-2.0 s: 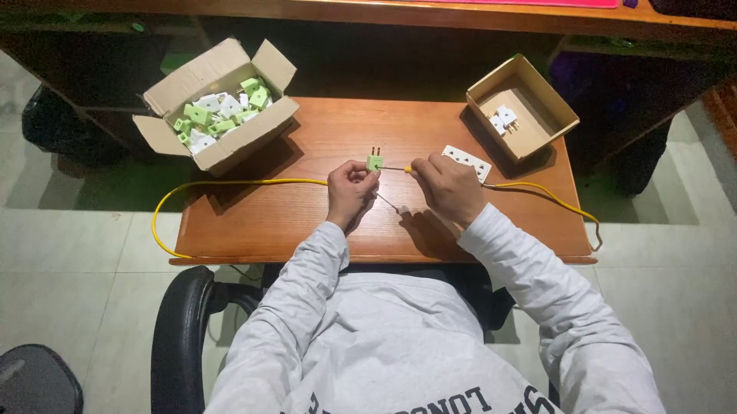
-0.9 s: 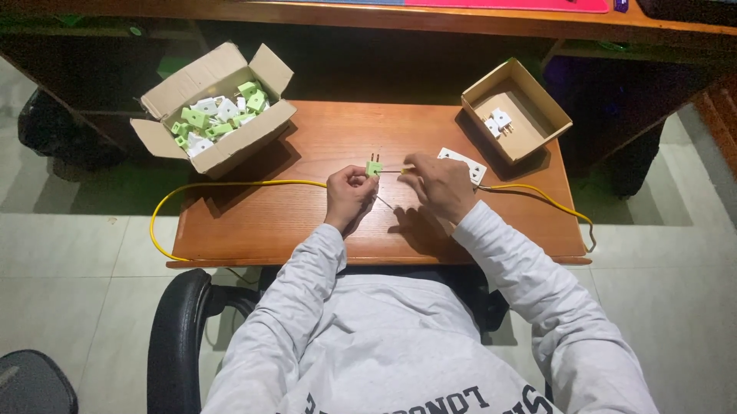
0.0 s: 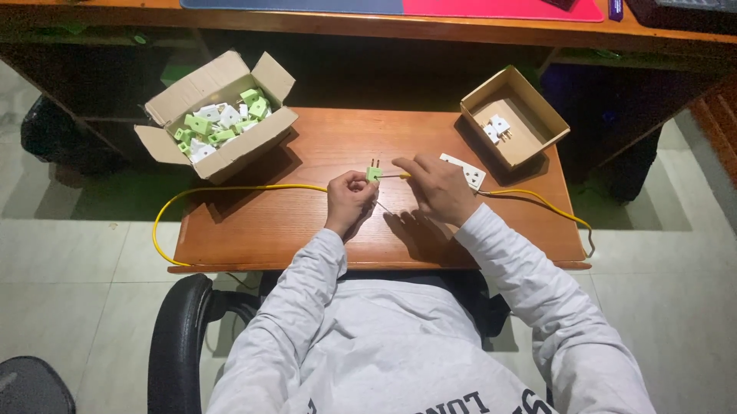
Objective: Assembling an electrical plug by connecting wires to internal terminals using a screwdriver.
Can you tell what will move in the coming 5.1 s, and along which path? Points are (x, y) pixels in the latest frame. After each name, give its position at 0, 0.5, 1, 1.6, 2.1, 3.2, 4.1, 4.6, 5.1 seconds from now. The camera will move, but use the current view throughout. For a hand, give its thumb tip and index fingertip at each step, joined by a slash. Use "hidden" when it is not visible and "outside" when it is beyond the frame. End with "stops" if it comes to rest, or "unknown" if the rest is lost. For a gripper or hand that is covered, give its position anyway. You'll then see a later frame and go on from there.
yellow-handled screwdriver: (405, 176) (405, 176) (402, 173) (403, 176) (404, 175) (400, 173) (401, 167) (396, 158) (396, 158)
left hand: (379, 186)/(373, 180) (380, 187)/(374, 180) (381, 186)/(375, 178) (381, 187)/(376, 179) (380, 186)/(375, 178) (386, 186)/(382, 181) (382, 186)/(380, 182) (379, 177)/(379, 180) (380, 175)/(386, 168)
right hand: (406, 177)/(395, 164) (407, 174)/(400, 158) (396, 185)/(392, 160) (406, 183)/(389, 158) (404, 176)/(391, 156) (403, 176)/(391, 152) (406, 188)/(408, 177) (385, 192)/(382, 166) (380, 189)/(382, 164)

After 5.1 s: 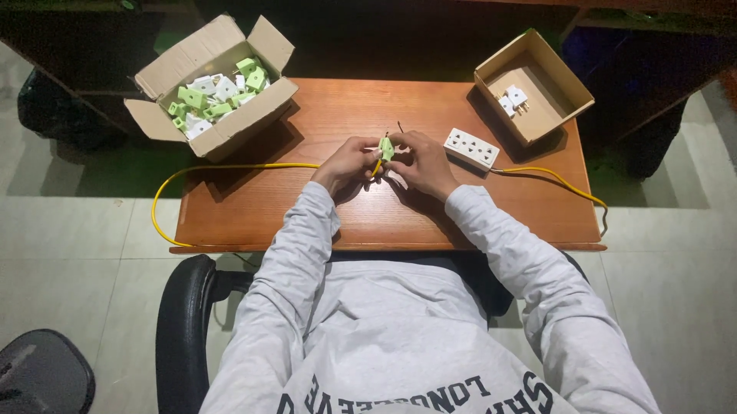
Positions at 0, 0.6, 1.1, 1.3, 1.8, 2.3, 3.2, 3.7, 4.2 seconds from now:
yellow-handled screwdriver: (402, 131) (402, 131) (402, 131) (402, 131) (408, 146) (419, 131) (402, 150) (404, 153) (410, 151)
left hand: (385, 151)/(392, 143) (382, 147)/(387, 137) (380, 146)/(385, 137) (387, 153)/(385, 137) (384, 149)/(376, 133) (374, 144)/(374, 134) (378, 154)/(379, 148) (379, 152)/(378, 147) (374, 150)/(372, 146)
right hand: (384, 166)/(387, 140) (391, 155)/(399, 126) (395, 160)/(396, 143) (395, 158)/(394, 133) (406, 157)/(419, 141) (420, 135)/(427, 133) (416, 152)/(409, 150) (415, 155)/(410, 156) (410, 152)/(405, 143)

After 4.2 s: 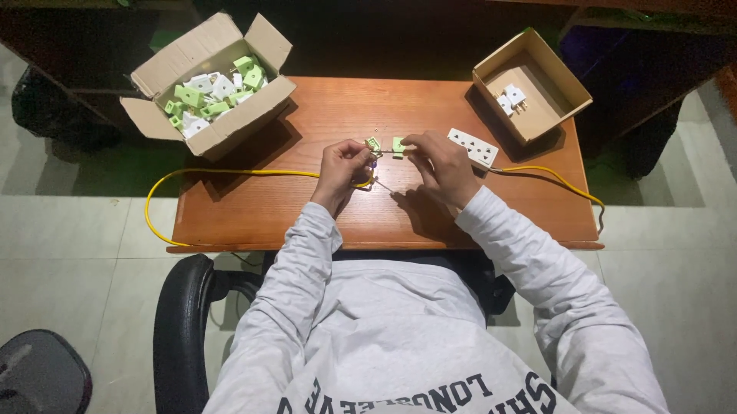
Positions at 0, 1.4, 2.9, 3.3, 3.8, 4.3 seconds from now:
yellow-handled screwdriver: (410, 152) (406, 149) (410, 153) (423, 143) (401, 151) (405, 149)
brass plug pin: (377, 154) (373, 154) (374, 155) (381, 156) (391, 165) (393, 164)
left hand: (372, 149)/(369, 146) (373, 148)/(370, 149) (372, 148)/(370, 149) (378, 154)/(377, 152) (391, 171)/(390, 162) (389, 179)/(386, 150)
right hand: (408, 151)/(403, 142) (412, 149)/(403, 147) (409, 149)/(403, 138) (410, 143)/(415, 126) (401, 161)/(400, 160) (401, 158)/(402, 161)

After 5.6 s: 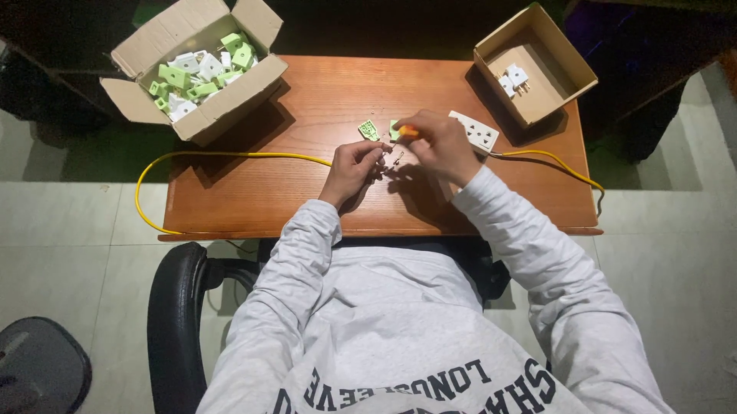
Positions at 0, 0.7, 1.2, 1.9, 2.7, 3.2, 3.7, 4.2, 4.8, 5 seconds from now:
yellow-handled screwdriver: (407, 132) (391, 154) (389, 156) (414, 120) (407, 144) (408, 139) stops
brass plug pin: (385, 147) hidden hidden (384, 149) (372, 141) stops
left hand: (381, 152)/(389, 151) (386, 162)/(390, 155) (389, 162)/(391, 157) (387, 157)/(386, 144) (372, 142)/(374, 137) (368, 137)/(371, 138) stops
right hand: (402, 140)/(395, 129) (397, 156)/(397, 150) (394, 155)/(400, 155) (403, 130)/(404, 142) (404, 144)/(404, 143) (404, 139)/(407, 133) (413, 127)/(413, 134) (408, 139)/(404, 137) (412, 136)/(403, 123) (411, 139)/(400, 123)

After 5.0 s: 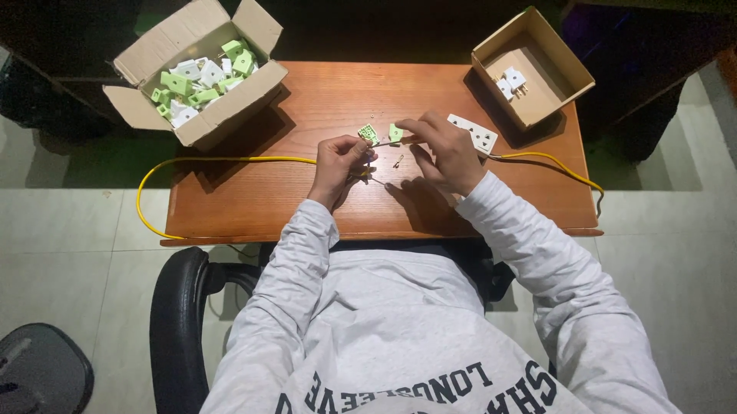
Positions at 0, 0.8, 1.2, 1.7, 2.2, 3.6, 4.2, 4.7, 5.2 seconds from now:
yellow-handled screwdriver: (407, 140) (404, 142) (406, 140) (419, 134) (422, 126) (401, 158) (407, 158) (402, 163) (407, 167)
brass plug pin: (370, 147) (370, 147) (369, 147) (375, 149) (390, 156) stops
left hand: (369, 139)/(371, 141) (369, 140)/(371, 142) (368, 140)/(371, 141) (374, 144)/(374, 142) (364, 141)/(372, 132) (380, 161)/(372, 129) stops
right hand: (409, 142)/(398, 126) (407, 140)/(399, 133) (408, 139)/(399, 132) (410, 128)/(412, 116) (407, 127)/(415, 129) (389, 151)/(390, 155) (387, 156)/(386, 151) (388, 152)/(392, 153) (388, 159)/(385, 151)

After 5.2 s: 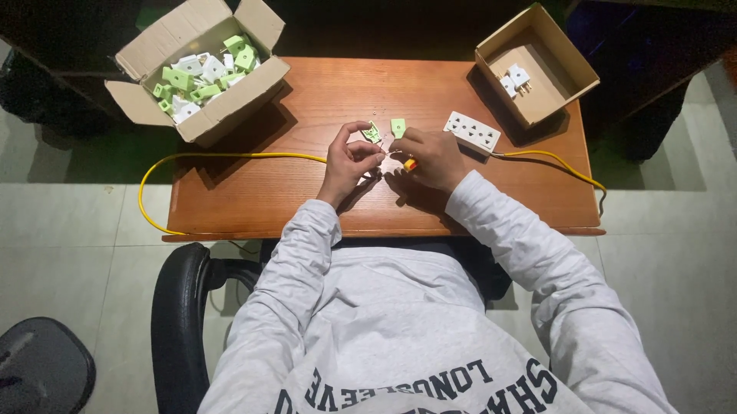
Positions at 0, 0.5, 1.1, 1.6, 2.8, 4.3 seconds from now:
yellow-handled screwdriver: (410, 164) (402, 167) (411, 151) (416, 146) (443, 114) (439, 123)
yellow power cable: (268, 155) (269, 154) (268, 153) (252, 148) (252, 149) (249, 137)
left hand: (385, 159)/(370, 126) (385, 160)/(373, 127) (383, 162)/(376, 128) (357, 144)/(360, 123) (393, 160)/(397, 157) (378, 86)/(373, 78)
right hand: (391, 156)/(389, 148) (395, 156)/(391, 148) (392, 143)/(390, 134) (421, 147)/(412, 137) (428, 119)/(425, 114) (445, 118)/(441, 115)

